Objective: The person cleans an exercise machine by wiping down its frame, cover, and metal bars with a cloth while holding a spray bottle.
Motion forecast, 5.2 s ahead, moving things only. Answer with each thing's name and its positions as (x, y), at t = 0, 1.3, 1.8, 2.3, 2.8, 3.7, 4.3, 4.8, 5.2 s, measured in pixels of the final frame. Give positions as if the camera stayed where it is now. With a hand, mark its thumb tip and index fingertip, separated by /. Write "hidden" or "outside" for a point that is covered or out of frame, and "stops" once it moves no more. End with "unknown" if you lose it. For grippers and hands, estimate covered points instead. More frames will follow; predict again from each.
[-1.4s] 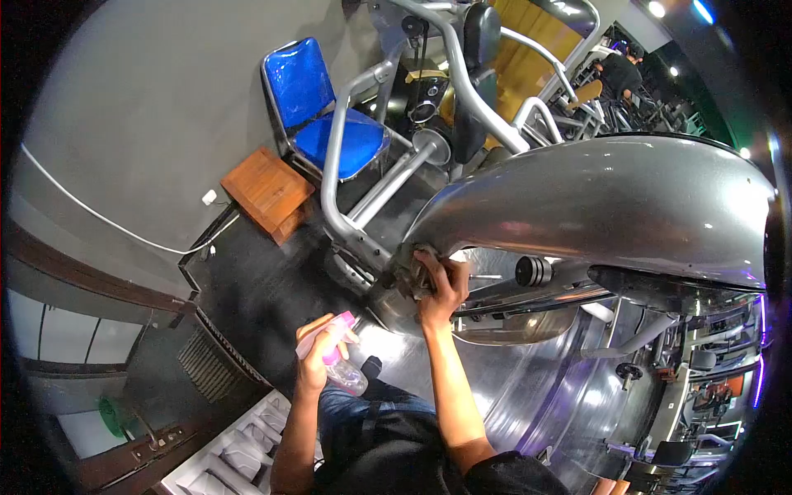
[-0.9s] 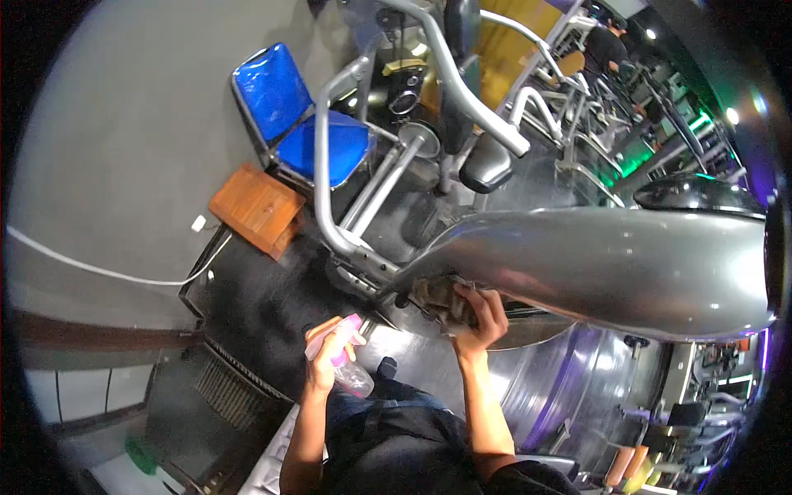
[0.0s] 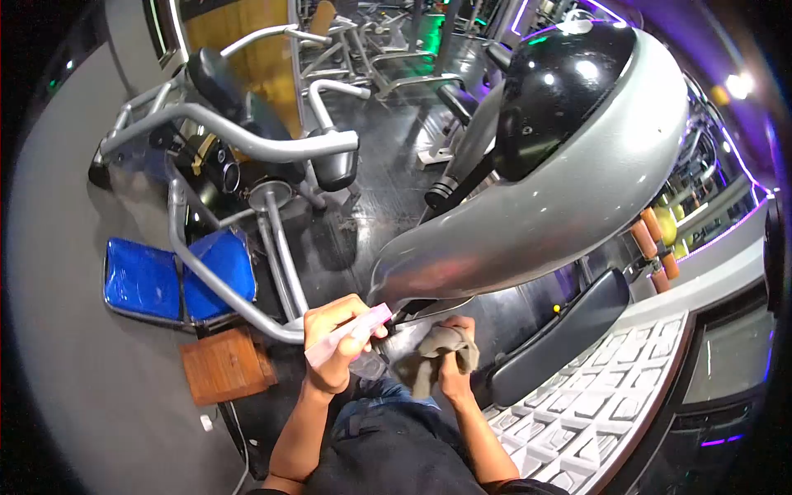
clear spray bottle with pink nozzle: (356, 342) (291, 281) (293, 264) (299, 247) (305, 258) (308, 281) (300, 268) (289, 257) (281, 257)
olive-gray cleaning cloth: (436, 355) (485, 261) (424, 233) (375, 279) (391, 311) (408, 314) (391, 290) (418, 286) (434, 283)
left hand: (363, 327)/(379, 323) (304, 247)/(326, 278) (307, 233)/(327, 265) (314, 216)/(330, 248) (323, 226)/(336, 257) (325, 250)/(340, 274) (317, 237)/(329, 265) (306, 228)/(319, 254) (294, 227)/(308, 254)
right hand: (440, 341)/(443, 323) (481, 256)/(505, 215) (459, 241)/(459, 184) (362, 278)/(361, 249) (415, 311)/(441, 321) (437, 311)/(460, 315) (391, 288)/(389, 268) (380, 243)/(389, 236) (394, 237)/(401, 241)

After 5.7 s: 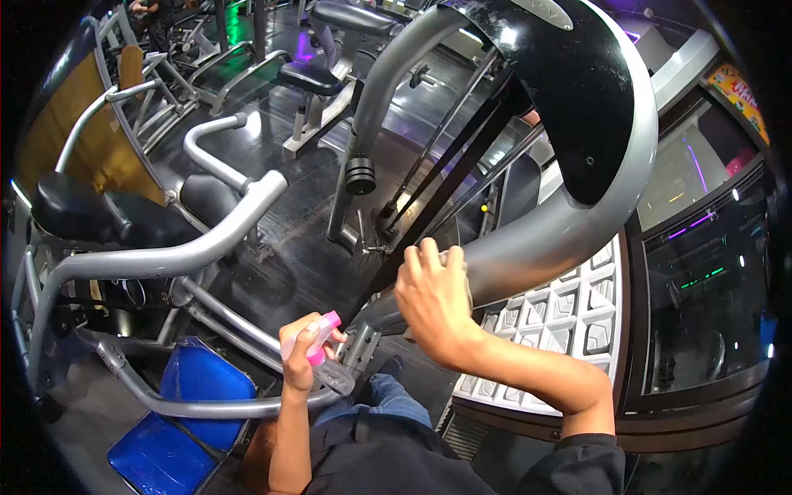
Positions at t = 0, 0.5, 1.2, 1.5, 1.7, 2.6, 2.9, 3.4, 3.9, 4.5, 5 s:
clear spray bottle with pink nozzle: (323, 359) (337, 363) (377, 374) (383, 374) (376, 377) (354, 375) (332, 369) (309, 360) (302, 362) (306, 366) (312, 380)
olive-gray cleaning cloth: (450, 266) (398, 332) (440, 314) (432, 325) (419, 332) (429, 323) (393, 332) (391, 265) (380, 291) (370, 302) (379, 292)
left hand: (310, 322)/(335, 332) (330, 324)/(351, 335) (376, 337)/(386, 349) (379, 339)/(390, 350) (372, 343)/(384, 347) (344, 342)/(361, 351) (320, 339)/(340, 347) (296, 331)/(318, 339) (291, 337)/(310, 344) (294, 341)/(314, 346) (301, 355)/(319, 358)
right hand: (415, 295)/(418, 276) (392, 352)/(380, 342) (457, 301)/(453, 288) (445, 310)/(448, 299) (420, 324)/(431, 317) (429, 333)/(437, 311) (390, 337)/(389, 316) (389, 301)/(390, 277) (366, 307)/(365, 298) (364, 325)/(363, 318) (377, 320)/(378, 310)

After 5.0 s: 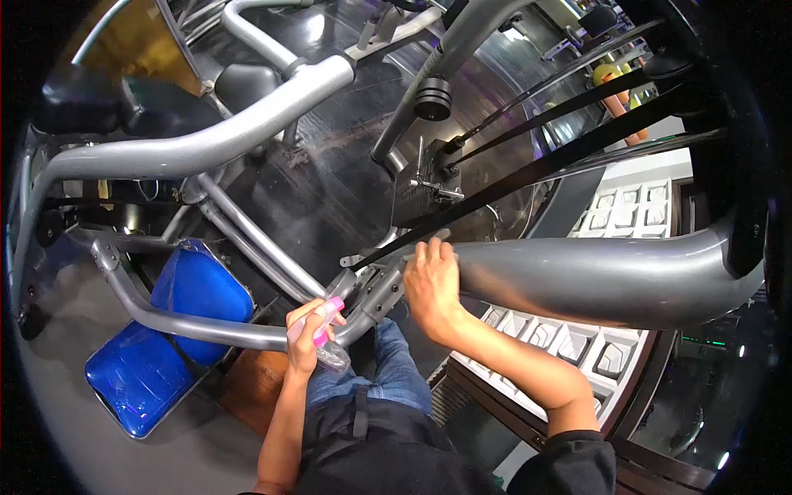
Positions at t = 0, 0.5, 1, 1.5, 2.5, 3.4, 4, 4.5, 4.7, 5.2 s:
clear spray bottle with pink nozzle: (324, 338) (312, 358) (320, 363) (349, 361) (362, 368) (330, 364) (348, 364) (369, 355) (378, 345) (370, 352)
olive-gray cleaning cloth: (433, 245) (414, 242) (397, 263) (436, 275) (442, 307) (413, 298) (403, 287) (430, 345) (423, 351) (420, 371)
left hand: (318, 305)/(339, 310) (304, 330)/(325, 334) (314, 335)/(332, 342) (350, 329)/(366, 336) (368, 335)/(375, 342) (329, 327)/(341, 335) (357, 322)/(363, 331) (381, 317)/(379, 326) (392, 309)/(385, 316) (375, 322)/(373, 327)
right hand: (421, 278)/(424, 266) (401, 269)/(405, 263) (394, 279)/(395, 270) (435, 308)/(440, 298) (444, 303)/(462, 294) (431, 293)/(432, 283) (411, 283)/(407, 276) (437, 333)/(434, 325) (434, 342)/(424, 334) (420, 371)/(424, 354)

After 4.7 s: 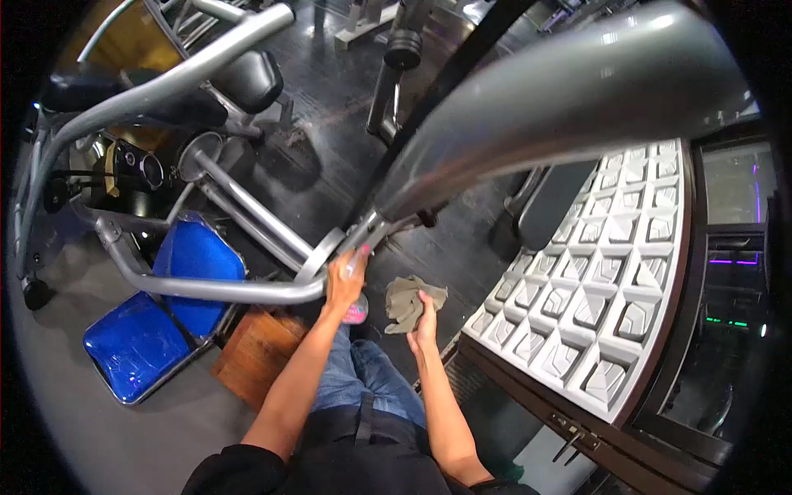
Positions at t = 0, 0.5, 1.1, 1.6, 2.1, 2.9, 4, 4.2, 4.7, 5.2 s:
clear spray bottle with pink nozzle: (354, 291) (343, 297) (337, 295) (340, 292) (340, 291) (339, 289) (339, 286) (340, 282) (343, 272) (340, 282)
olive-gray cleaning cloth: (410, 303) (408, 328) (372, 248) (387, 242) (382, 252) (363, 275) (343, 226) (341, 228) (361, 214) (351, 245)
left hand: (366, 248)/(363, 260) (346, 261)/(347, 270) (339, 266)/(336, 271) (341, 263)/(336, 268) (342, 263)/(337, 268) (343, 264)/(337, 269) (344, 267)/(337, 271) (346, 268)/(339, 271) stops
right hand: (420, 291)/(411, 285) (407, 326)/(413, 309) (372, 257)/(382, 236) (387, 245)/(396, 227) (385, 250)/(392, 238) (362, 278)/(370, 266) (349, 220)/(352, 218) (346, 218)/(352, 219) (365, 203)/(367, 204) (357, 229)/(357, 225)

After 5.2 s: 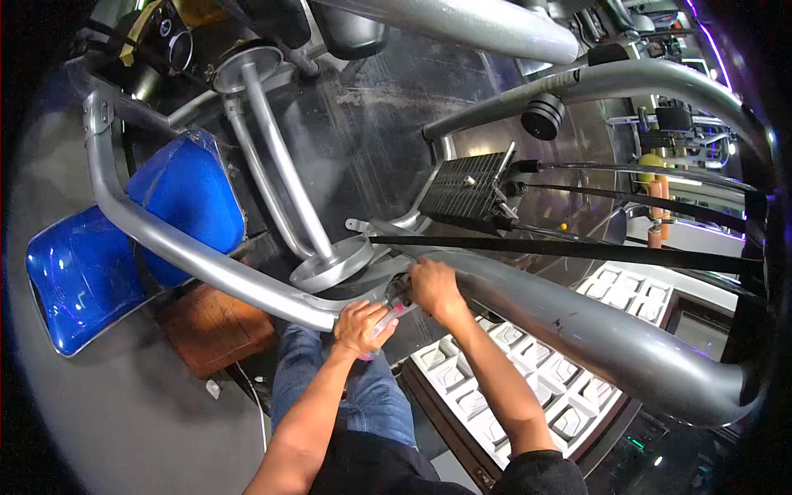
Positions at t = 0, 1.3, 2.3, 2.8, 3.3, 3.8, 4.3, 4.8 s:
clear spray bottle with pink nozzle: (381, 330) (295, 342) (289, 335) (290, 334) (293, 336) (289, 331) (248, 387) (240, 380)
olive-gray cleaning cloth: (401, 290) (381, 304) (325, 352) (349, 329) (359, 333) (321, 356) (364, 421) (378, 360)
left hand: (396, 318)/(388, 313) (320, 292)/(315, 317) (317, 287)/(318, 294) (316, 285)/(316, 294) (319, 286)/(317, 301) (320, 285)/(321, 292) (261, 347)/(274, 349) (255, 354)/(256, 355)
right hand: (416, 278)/(416, 272) (386, 319)/(380, 297) (338, 346)/(348, 339) (366, 321)/(372, 321) (379, 328)/(376, 315) (336, 352)/(336, 339) (389, 418)/(392, 402) (383, 355)/(401, 342)

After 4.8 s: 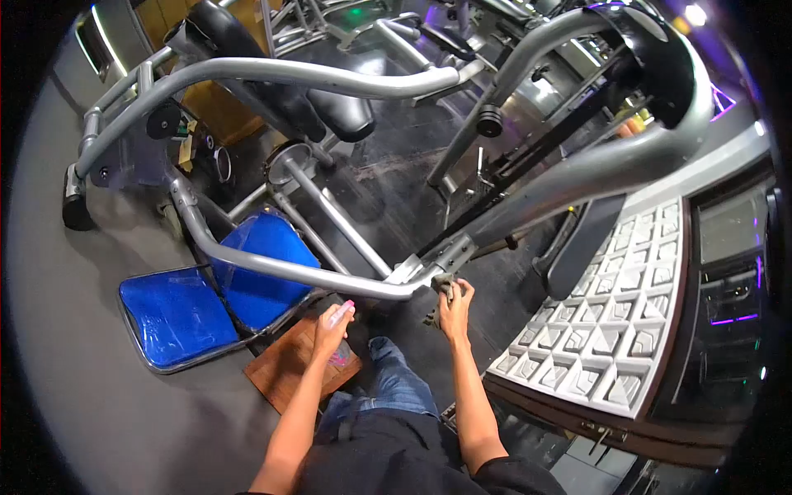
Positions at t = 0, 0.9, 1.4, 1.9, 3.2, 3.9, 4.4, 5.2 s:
clear spray bottle with pink nozzle: (340, 337) (327, 298) (326, 300) (326, 296) (312, 368) (305, 385) (284, 359) (281, 332)
olive-gray cleaning cloth: (441, 297) (381, 279) (397, 281) (373, 278) (373, 290) (357, 307) stops
left hand: (351, 305)/(351, 314) (337, 276)/(338, 274) (332, 273)/(335, 270) (329, 269)/(334, 266) (305, 343)/(310, 339) (298, 363)/(303, 359) (273, 333)/(279, 334) (269, 309)/(270, 312)
right hand: (442, 291)/(451, 277) (377, 281)/(386, 278) (385, 280)/(396, 276) (375, 281)/(374, 275) (387, 303)/(365, 291) (372, 288)/(359, 285) (363, 290)/(348, 289) (361, 284)/(355, 283)

